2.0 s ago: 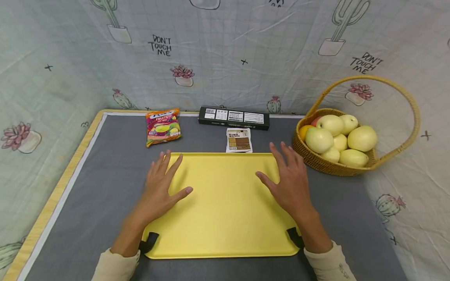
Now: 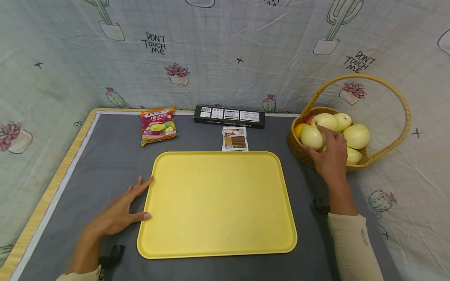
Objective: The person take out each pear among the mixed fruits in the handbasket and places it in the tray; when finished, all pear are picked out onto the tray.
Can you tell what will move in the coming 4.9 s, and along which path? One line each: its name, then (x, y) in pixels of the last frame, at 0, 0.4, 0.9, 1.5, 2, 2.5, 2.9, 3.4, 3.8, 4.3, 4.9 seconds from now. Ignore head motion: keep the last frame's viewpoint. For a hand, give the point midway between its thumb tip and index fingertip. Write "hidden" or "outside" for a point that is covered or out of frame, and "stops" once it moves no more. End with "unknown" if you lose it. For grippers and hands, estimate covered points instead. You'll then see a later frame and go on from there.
pale yellow-green pear: (312, 138) (308, 135) (287, 143) (268, 162) (265, 166) (266, 168) stops
right hand: (311, 136) (308, 136) (286, 144) (266, 162) (263, 167) (265, 167) (269, 166) (284, 151) (305, 135) (321, 124) (322, 118)

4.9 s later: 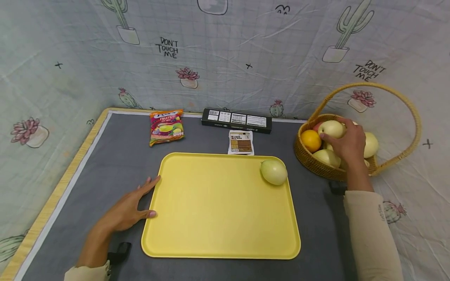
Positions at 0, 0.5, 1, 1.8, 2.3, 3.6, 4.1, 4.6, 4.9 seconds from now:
pale yellow-green pear: (331, 131) (328, 130) (304, 132) (260, 150) (240, 164) (233, 167) stops
right hand: (330, 125) (326, 124) (302, 132) (256, 153) (236, 167) (232, 167) (252, 155) (296, 140) (321, 134)

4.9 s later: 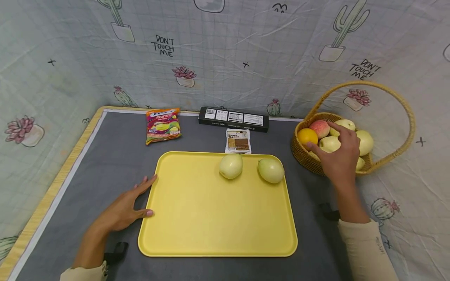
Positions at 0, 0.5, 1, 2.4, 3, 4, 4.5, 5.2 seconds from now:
large pale yellow-green pear: (361, 143) (361, 143) (359, 143) (347, 132) (325, 129) (262, 132) (230, 141) (200, 153)
right hand: (318, 133) (347, 129) (355, 131) (342, 125) (319, 123) (254, 131) (221, 141) (190, 154)

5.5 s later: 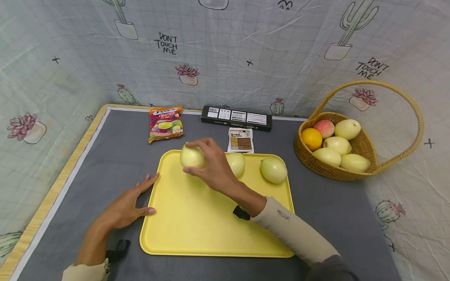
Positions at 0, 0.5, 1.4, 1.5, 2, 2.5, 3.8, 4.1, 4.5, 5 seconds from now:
large pale yellow-green pear: (193, 158) (188, 162) stops
right hand: (183, 158) (178, 162) (178, 158) (178, 158) (177, 160) (180, 157) (246, 139) (266, 138) (302, 138) (328, 145)

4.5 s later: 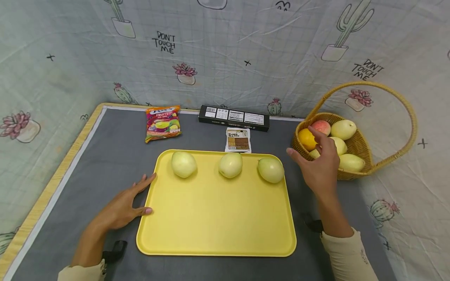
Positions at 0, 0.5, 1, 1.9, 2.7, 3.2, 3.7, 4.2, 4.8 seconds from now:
pale yellow-green pear: (322, 156) (322, 156) (322, 156) (323, 155) (326, 150) (325, 148) (311, 155) (295, 169) (282, 185)
right hand: (299, 139) (324, 146) (326, 146) (320, 148) (327, 141) (326, 139) (311, 147) (292, 163) (278, 180)

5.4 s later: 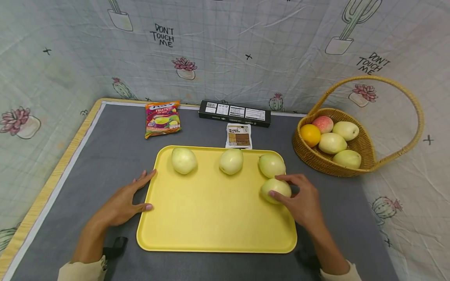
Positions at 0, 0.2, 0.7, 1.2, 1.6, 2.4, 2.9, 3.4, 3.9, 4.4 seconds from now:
pale yellow-green pear: (276, 191) (275, 191) (274, 191) (277, 196) (279, 201) stops
right hand: (272, 185) (271, 185) (271, 185) (273, 183) (274, 183) (306, 166) (324, 153) (332, 142) stops

